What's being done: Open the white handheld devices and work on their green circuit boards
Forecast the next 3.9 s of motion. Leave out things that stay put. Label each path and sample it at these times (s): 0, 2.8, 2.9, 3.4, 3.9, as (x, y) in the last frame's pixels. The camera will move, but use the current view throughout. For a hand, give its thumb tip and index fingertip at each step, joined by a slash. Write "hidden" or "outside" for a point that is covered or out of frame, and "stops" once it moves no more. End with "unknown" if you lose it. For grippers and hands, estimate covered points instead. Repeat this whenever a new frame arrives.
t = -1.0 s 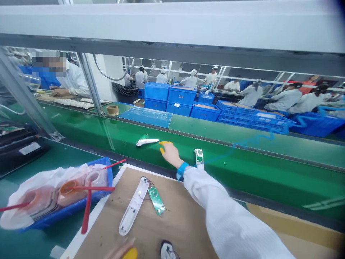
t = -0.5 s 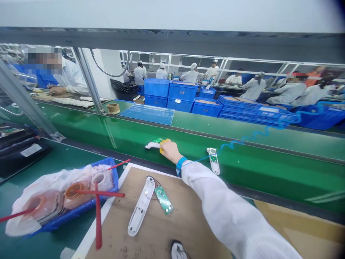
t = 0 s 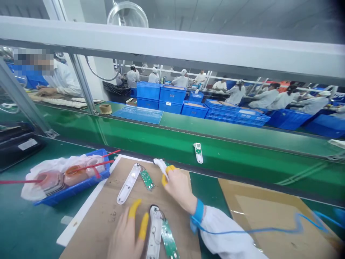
white handheld device with green circuit board: (155, 234) outside outside outside outside
white handheld device with green circuit board: (162, 168) (150, 186) stops
left hand: (142, 220)/(142, 209) (142, 225)/(162, 219) (145, 223)/(164, 221) (151, 221)/(162, 232) (153, 221)/(160, 235)
right hand: (163, 177)/(165, 176) outside/(156, 240) outside/(155, 236) outside/(155, 242) outside

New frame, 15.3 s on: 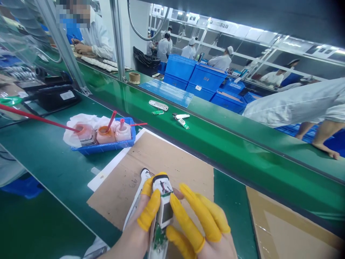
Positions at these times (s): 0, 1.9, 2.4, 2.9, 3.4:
white handheld device with green circuit board: (162, 216) (183, 195) (236, 152) (251, 157) (251, 157)
white handheld device with green circuit board: (158, 106) (158, 106) (191, 116) (195, 118) (156, 147)
white handheld device with green circuit board: (182, 117) (182, 117) (182, 117) (247, 120) (215, 151)
right hand: (170, 227)/(171, 202) (182, 216)/(166, 194) (235, 148)/(236, 149) (208, 132)/(209, 129) (200, 155)/(198, 147)

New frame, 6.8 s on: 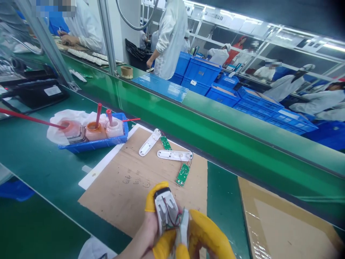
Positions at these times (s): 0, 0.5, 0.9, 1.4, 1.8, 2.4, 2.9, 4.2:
white handheld device with green circuit board: hidden (173, 220) (172, 216) (173, 223) (178, 230) (178, 227) (175, 229) (177, 224)

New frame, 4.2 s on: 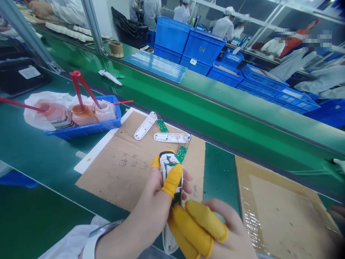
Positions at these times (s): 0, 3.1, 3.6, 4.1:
white handheld device with green circuit board: (171, 200) (287, 120) stops
white handheld device with green circuit board: (111, 77) (111, 77) (111, 77) (170, 95)
right hand: (195, 229)/(173, 231) (200, 116)/(201, 109) (195, 123)/(195, 114) (172, 107)/(174, 104)

